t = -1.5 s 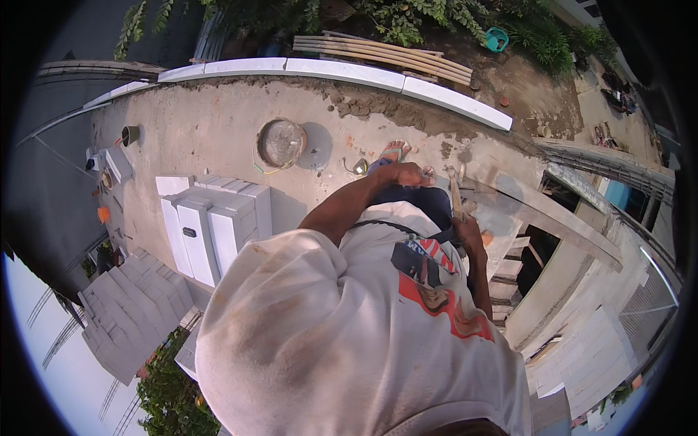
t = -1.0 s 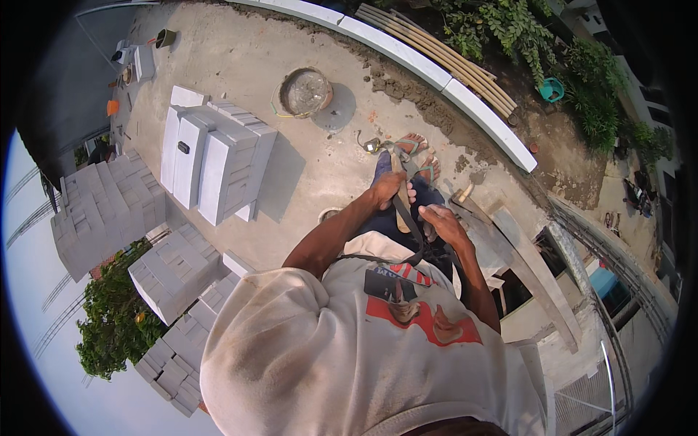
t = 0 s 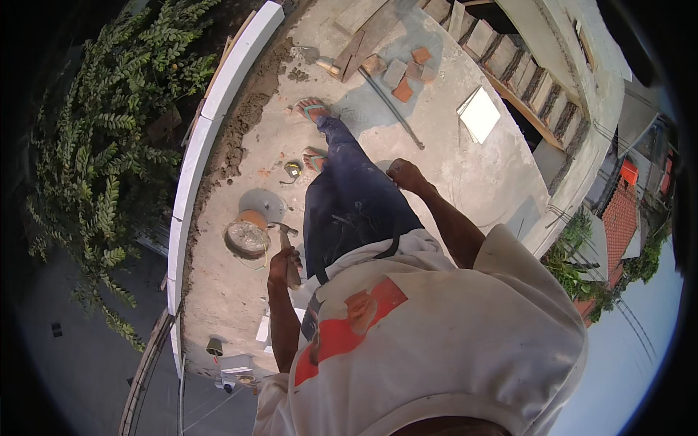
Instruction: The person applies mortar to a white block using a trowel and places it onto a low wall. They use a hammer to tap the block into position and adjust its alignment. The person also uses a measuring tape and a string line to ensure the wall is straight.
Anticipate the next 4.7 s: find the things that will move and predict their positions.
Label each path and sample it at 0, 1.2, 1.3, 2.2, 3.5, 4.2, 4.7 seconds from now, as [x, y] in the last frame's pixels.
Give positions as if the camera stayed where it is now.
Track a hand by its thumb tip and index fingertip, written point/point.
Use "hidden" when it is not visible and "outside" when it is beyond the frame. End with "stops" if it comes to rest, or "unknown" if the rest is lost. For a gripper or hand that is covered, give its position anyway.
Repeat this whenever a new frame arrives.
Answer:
wooden-handled claw hammer: [288, 251] [317, 240] [312, 252] [324, 325] [315, 316] stops
left hand: [290, 248]/[293, 249] [315, 228]/[320, 222] [317, 240]/[320, 233] [319, 310]/[329, 314] [324, 219]/[316, 219] [337, 219]/[331, 229] [329, 196]/[335, 201]
right hand: [388, 170]/[392, 172] [377, 77]/[372, 75] [357, 69]/[348, 67] [291, 206]/[285, 202] [391, 91]/[384, 85] [374, 120]/[374, 119] [354, 94]/[352, 91]

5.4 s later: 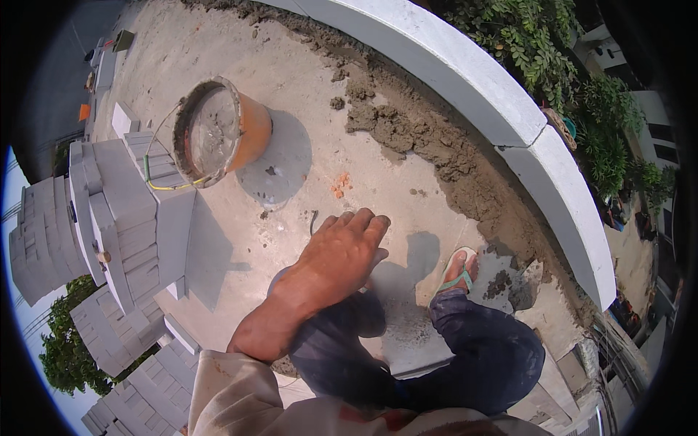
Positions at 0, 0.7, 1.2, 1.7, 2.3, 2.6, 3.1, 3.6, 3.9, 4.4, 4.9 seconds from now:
pointed masonry trowel: [523, 292] [370, 52] [382, 65] [342, 28] [329, 44] [322, 28] [329, 37] [369, 48] [354, 90] [396, 103] [444, 115]
left hand: [380, 252]/[381, 224] [340, 253]/[332, 216] [336, 261]/[326, 230] [333, 281]/[323, 243] [312, 310]/[293, 267] [293, 323]/[276, 282] [304, 327]/[284, 291] [322, 340]/[306, 300] [318, 342]/[300, 302] [330, 333]/[320, 297] [338, 324]/[329, 288]
right hand: [492, 307]/[500, 305] [396, 87]/[404, 77] [404, 94]/[408, 87] [369, 58]/[375, 50] [355, 62]/[356, 56] [341, 45]/[342, 39] [354, 55]/[354, 46] [393, 69]/[396, 64] [386, 103]/[389, 96] [428, 121]/[430, 113] [464, 143]/[469, 133]

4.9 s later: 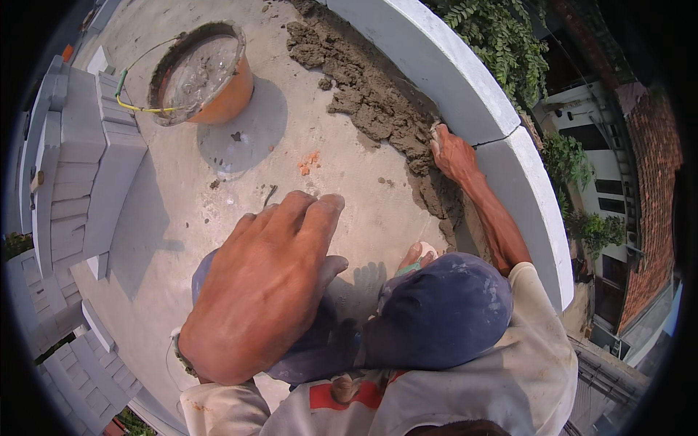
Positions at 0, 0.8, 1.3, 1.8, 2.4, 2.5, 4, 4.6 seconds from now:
pointed masonry trowel: [426, 111] [489, 189] [515, 248] [492, 235] [482, 223] [483, 224] [446, 136] [410, 93]
left hand: [328, 269]/[331, 206] [328, 251]/[347, 195] [321, 265]/[347, 228] [319, 276]/[336, 240] [326, 274]/[340, 239] [322, 274]/[336, 239] [332, 270]/[336, 236] [346, 271]/[338, 235]
right hand: [436, 143]/[442, 136] [491, 223]/[499, 215] [515, 281]/[523, 272] [489, 266]/[497, 258] [489, 255]/[496, 246] [490, 253]/[497, 245] [453, 164]/[456, 163] [424, 120]/[426, 120]

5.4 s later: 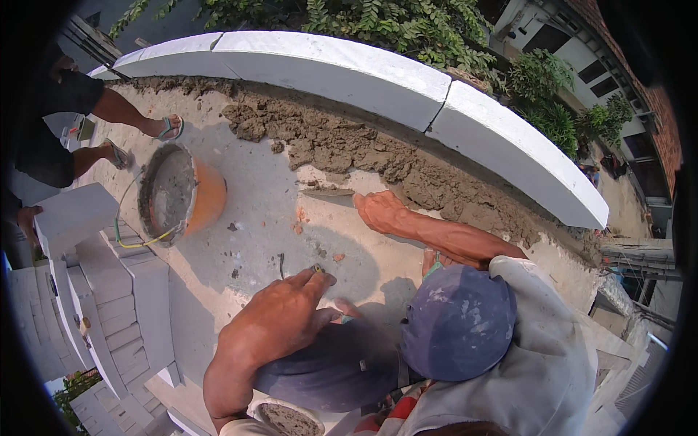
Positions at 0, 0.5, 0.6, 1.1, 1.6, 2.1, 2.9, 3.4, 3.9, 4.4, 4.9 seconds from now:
pointed masonry trowel: [330, 196] [343, 205] [355, 218] [346, 216] [351, 241] [317, 221] [231, 249] [246, 209] [230, 194] [164, 177] [166, 193]
cut white concrete block: [74, 216] [74, 216] [74, 216] [74, 216] [158, 289] [138, 338] [162, 375] [150, 353] [135, 360] [147, 377] [162, 381]
left hand: [330, 316]/[325, 282] [292, 292]/[282, 256] [253, 292]/[236, 264] [170, 284]/[159, 316] [176, 262]/[168, 279] [194, 301]/[179, 316] [198, 375]/[173, 375] [172, 338]/[165, 347] [182, 362]/[169, 366] [210, 393]/[189, 394] [215, 400]/[193, 401]
right hand: [359, 207]/[362, 201] [369, 239]/[373, 227] [373, 247]/[379, 239] [375, 244]/[382, 234] [374, 266]/[381, 259] [353, 258]/[359, 251] [265, 277]/[272, 271] [281, 225]/[274, 217] [266, 200]/[265, 179] [164, 162]/[166, 148] [177, 175]/[187, 164]

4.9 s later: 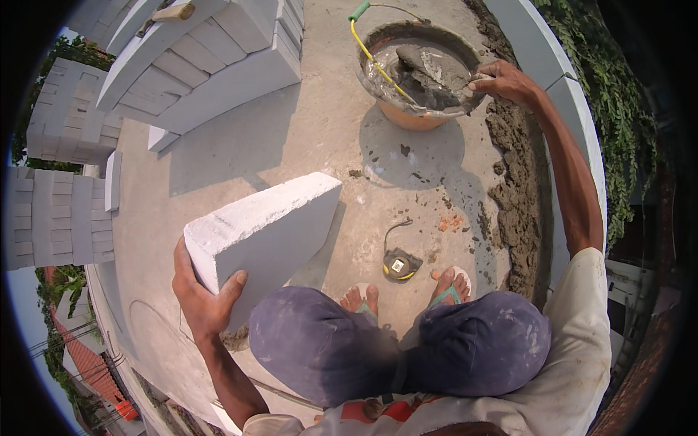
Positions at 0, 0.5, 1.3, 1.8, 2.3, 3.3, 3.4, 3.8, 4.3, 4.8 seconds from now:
pointed masonry trowel: [436, 70] [349, 153] [258, 215] [327, 178] [226, 207] [358, 196] [380, 160] [442, 52] [420, 67] [347, 159]
cut white concrete block: [265, 234] [252, 247] [248, 254] [249, 253] [247, 253] [254, 253] [259, 251] [267, 245] [261, 250] [257, 250]
left hand: [242, 274]/[195, 229] [241, 282]/[193, 236] [241, 275]/[194, 239] [244, 279]/[195, 242] [242, 274]/[194, 236] [235, 295]/[188, 255] [234, 298]/[186, 259] [235, 294]/[188, 253] stops
right hand: [469, 84]/[481, 92] [396, 177]/[401, 172] [338, 248]/[318, 221] [375, 204]/[378, 187] [323, 255]/[303, 223] [414, 220]/[406, 206] [435, 201]/[433, 183] [466, 56]/[477, 51] [469, 76]/[481, 85] [383, 201]/[384, 185]

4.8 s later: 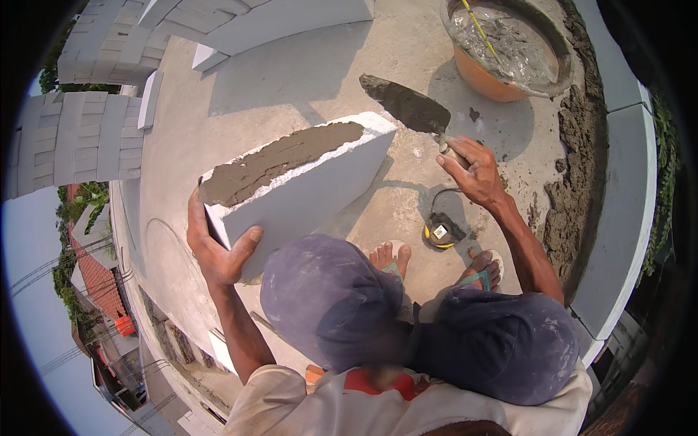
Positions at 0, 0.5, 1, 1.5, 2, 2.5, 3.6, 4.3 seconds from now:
pointed masonry trowel: [410, 107] [405, 136] [427, 135] [386, 134] [387, 135] [356, 89] [530, 47] [536, 64]
cut white concrete block: [297, 185] [291, 193] [293, 190] [293, 191] [293, 194] [308, 156] [303, 190] [299, 174]
left hand: [258, 230]/[212, 178] [256, 233]/[211, 182] [254, 236]/[211, 186] [258, 232]/[214, 180] [262, 226]/[217, 170] [297, 192]/[247, 146] [270, 251]/[223, 222] [258, 200]/[227, 184]
right hand: [441, 161]/[444, 144] [448, 180]/[446, 162] [456, 183]/[459, 169] [432, 189]/[434, 172] [434, 190]/[438, 173] [440, 194]/[441, 160] [555, 57]/[564, 53] [566, 115]/[566, 124]

